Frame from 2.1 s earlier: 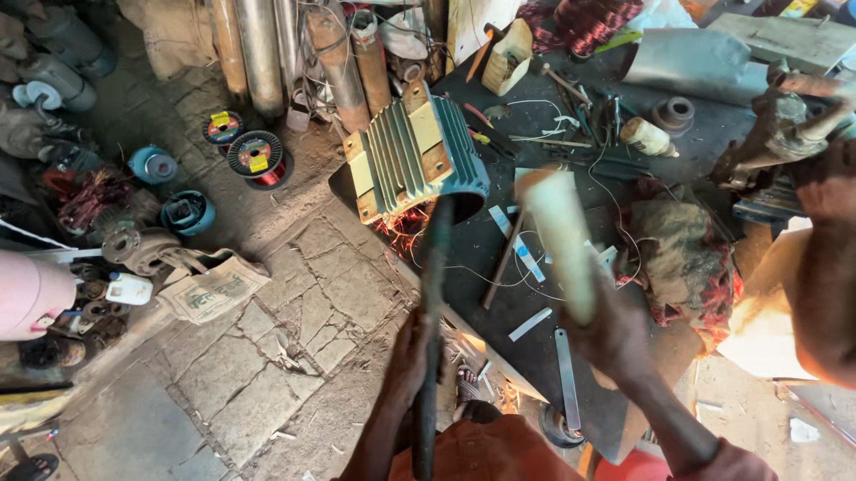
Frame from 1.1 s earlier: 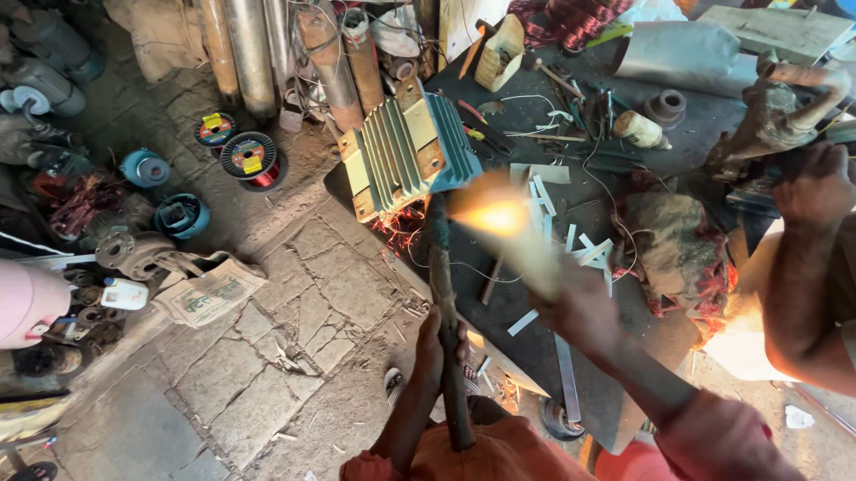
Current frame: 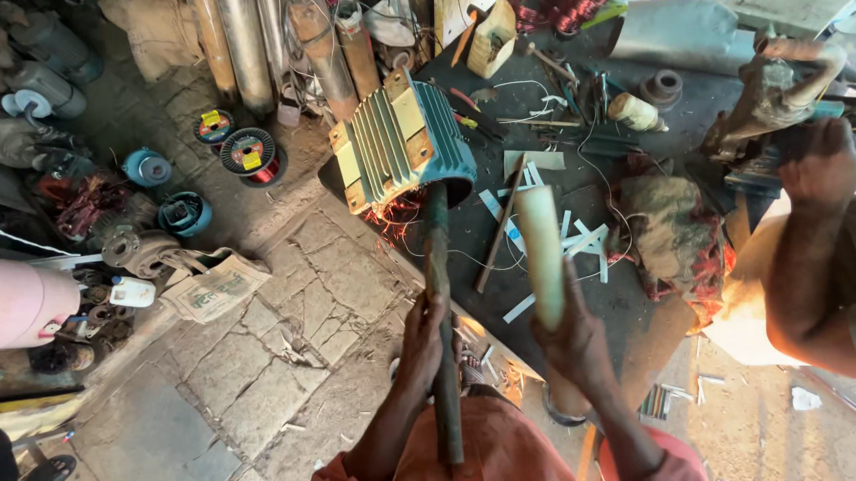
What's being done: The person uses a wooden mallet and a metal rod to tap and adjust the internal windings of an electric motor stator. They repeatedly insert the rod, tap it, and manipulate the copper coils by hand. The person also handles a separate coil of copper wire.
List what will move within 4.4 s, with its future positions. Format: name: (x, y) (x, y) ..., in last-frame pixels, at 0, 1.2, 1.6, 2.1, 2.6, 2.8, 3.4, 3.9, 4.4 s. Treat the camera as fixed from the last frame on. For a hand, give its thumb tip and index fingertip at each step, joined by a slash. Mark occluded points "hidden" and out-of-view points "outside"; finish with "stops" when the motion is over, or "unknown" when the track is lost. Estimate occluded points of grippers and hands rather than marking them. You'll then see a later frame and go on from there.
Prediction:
cream cylindrical mallet: (548, 287) (563, 213) (504, 270) (553, 252) (574, 272) (572, 221) (562, 182) stops
thick dark metal rod: (443, 321) (436, 309) (433, 316) (414, 316) (448, 322) (503, 267) (521, 201) stops
left hand: (436, 296)/(445, 307) (422, 295)/(450, 320) (421, 303)/(444, 304) (404, 299)/(422, 303) (452, 320)/(457, 303) (512, 275)/(501, 245) (428, 211)/(418, 190) (430, 199)/(424, 191) (431, 204)/(422, 198)
right hand: (534, 321)/(573, 256) (583, 274)/(598, 209) (534, 288)/(492, 255) (506, 299)/(525, 246) (550, 292)/(597, 247) (555, 248)/(595, 195) (450, 205)/(491, 170) (434, 192)/(463, 174) (429, 181)/(463, 179)

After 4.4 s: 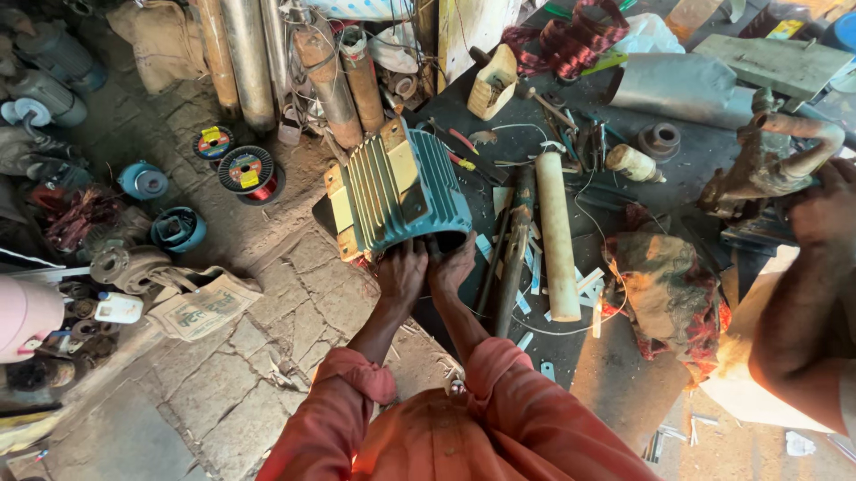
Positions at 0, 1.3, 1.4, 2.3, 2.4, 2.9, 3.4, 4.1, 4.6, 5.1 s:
left hand: (426, 246)/(417, 238) (404, 242)/(351, 243) (400, 239)/(348, 240) (400, 256)/(398, 244) (398, 253)/(398, 242) (377, 267)/(380, 235) (396, 248)/(391, 233) (393, 250)/(391, 233) (395, 259)/(394, 225) (401, 263)/(406, 244)
right hand: (424, 226)/(459, 224) (411, 242)/(400, 229) (411, 242)/(400, 229) (401, 260)/(401, 266) (404, 258)/(407, 262) (386, 266)/(391, 274) (404, 262)/(404, 263) (404, 268)/(411, 266) (426, 232)/(421, 253) (426, 237)/(422, 258)

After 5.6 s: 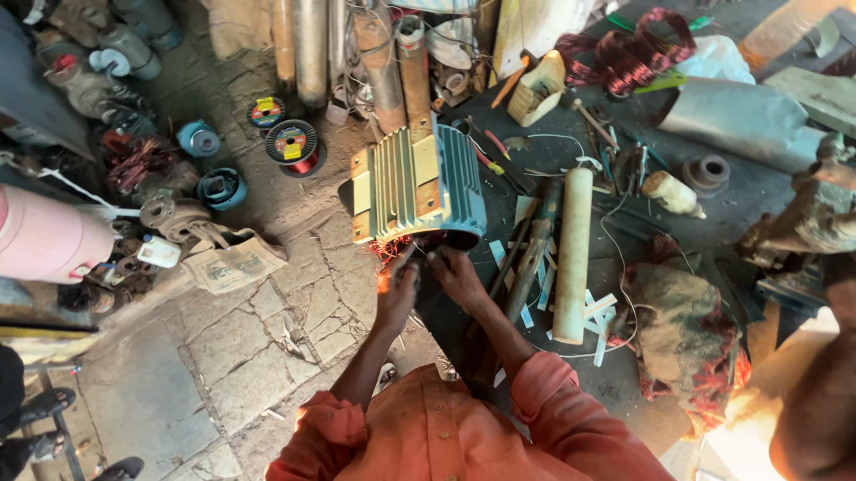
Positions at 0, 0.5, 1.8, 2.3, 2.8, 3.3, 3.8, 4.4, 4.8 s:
left hand: (416, 267)/(416, 243) (419, 260)/(413, 242) (419, 251)/(416, 251) (425, 260)/(417, 244) (419, 256)/(418, 248) (424, 252)/(419, 256) (422, 247)/(418, 247) (423, 281)/(417, 272) (406, 291)/(404, 278)
right hand: (429, 253)/(431, 253) (432, 261)/(424, 242) (429, 257)/(419, 239) (431, 252)/(420, 237) (434, 249)/(436, 229) (460, 263)/(461, 264) (442, 262)/(448, 265) (480, 164)/(493, 156) (520, 126)/(524, 115)

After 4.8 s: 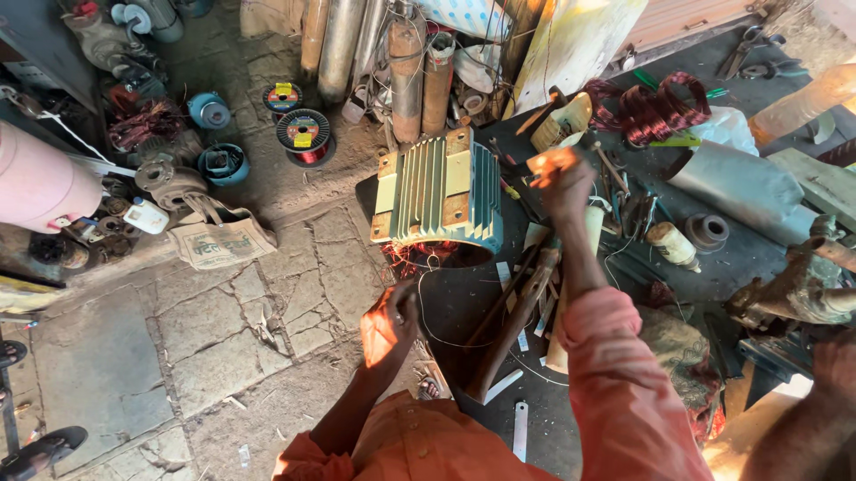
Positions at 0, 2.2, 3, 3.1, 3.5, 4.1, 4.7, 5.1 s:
thin metal hand tool: (551, 158) (476, 290) (479, 289) (480, 287) (482, 286) (483, 282) (474, 284) (469, 281)
left hand: (409, 299)/(409, 285) (425, 259)/(426, 259) (435, 260)/(430, 262) (437, 259)/(431, 262) (440, 263)/(435, 269) (435, 259)/(425, 256) (431, 260)/(429, 265) (430, 259)/(430, 263)
right hand: (545, 158)/(551, 149) (486, 319)/(496, 325) (489, 314)/(487, 313) (491, 312)/(491, 312) (498, 314)/(497, 304) (499, 313)/(495, 303) (488, 313)/(481, 299) (479, 308)/(477, 288)

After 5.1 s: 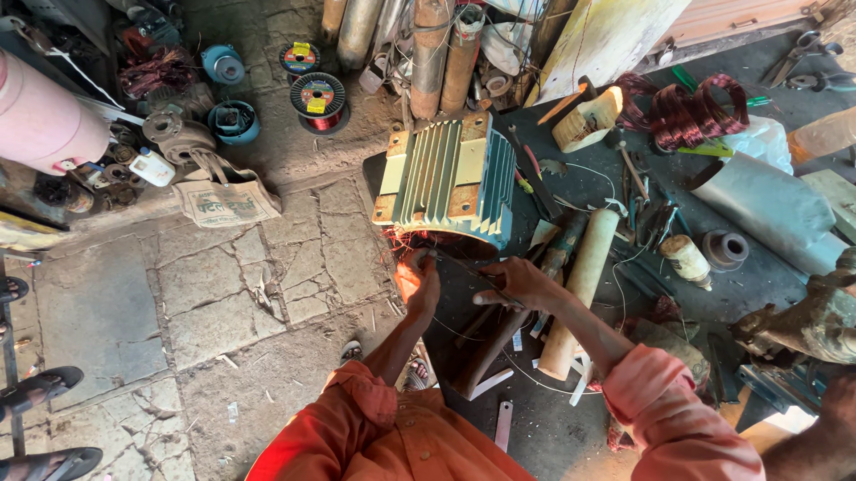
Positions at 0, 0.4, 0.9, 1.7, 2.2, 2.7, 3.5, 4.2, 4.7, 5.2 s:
left hand: (433, 245)/(432, 249) (436, 243)/(435, 249) (435, 248)/(434, 251) (436, 254)/(429, 253) (502, 349)/(529, 306) (442, 319)/(430, 319) (434, 263)/(445, 272) (430, 253)/(441, 273) (443, 275)/(447, 283) (435, 298)/(442, 289)
right hand: (477, 301)/(478, 280) (481, 307)/(475, 270) (481, 298)/(477, 268) (495, 306)/(493, 291) (588, 311)/(598, 284) (464, 271)/(464, 254) (455, 289)/(452, 286) (452, 277)/(451, 266) (445, 264)/(442, 262) (471, 303)/(490, 278)

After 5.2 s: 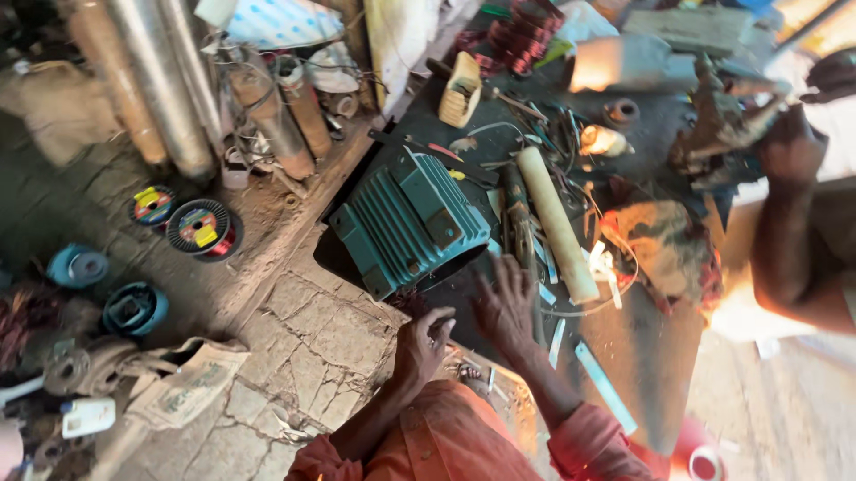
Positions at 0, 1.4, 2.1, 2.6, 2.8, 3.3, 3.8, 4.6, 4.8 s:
red copper wire coil: (535, 23) (535, 23) (535, 23) (548, 24) (552, 48) (560, 12) outside (334, 183) (320, 188)
left hand: (450, 320)/(449, 307) (397, 157)/(403, 155) (475, 39)/(482, 32) (550, 8)/outside (549, 27)/(550, 1) outside outside (358, 150)/(382, 171) (334, 177)/(358, 190)
right hand: (478, 299)/(478, 269) (397, 227)/(433, 202) (410, 94)/(441, 83) (524, 21)/outside (520, 53)/(544, 32) (535, 37)/(542, 24) (395, 26)/(424, 21) (339, 182)/(376, 202) (330, 208)/(349, 209)

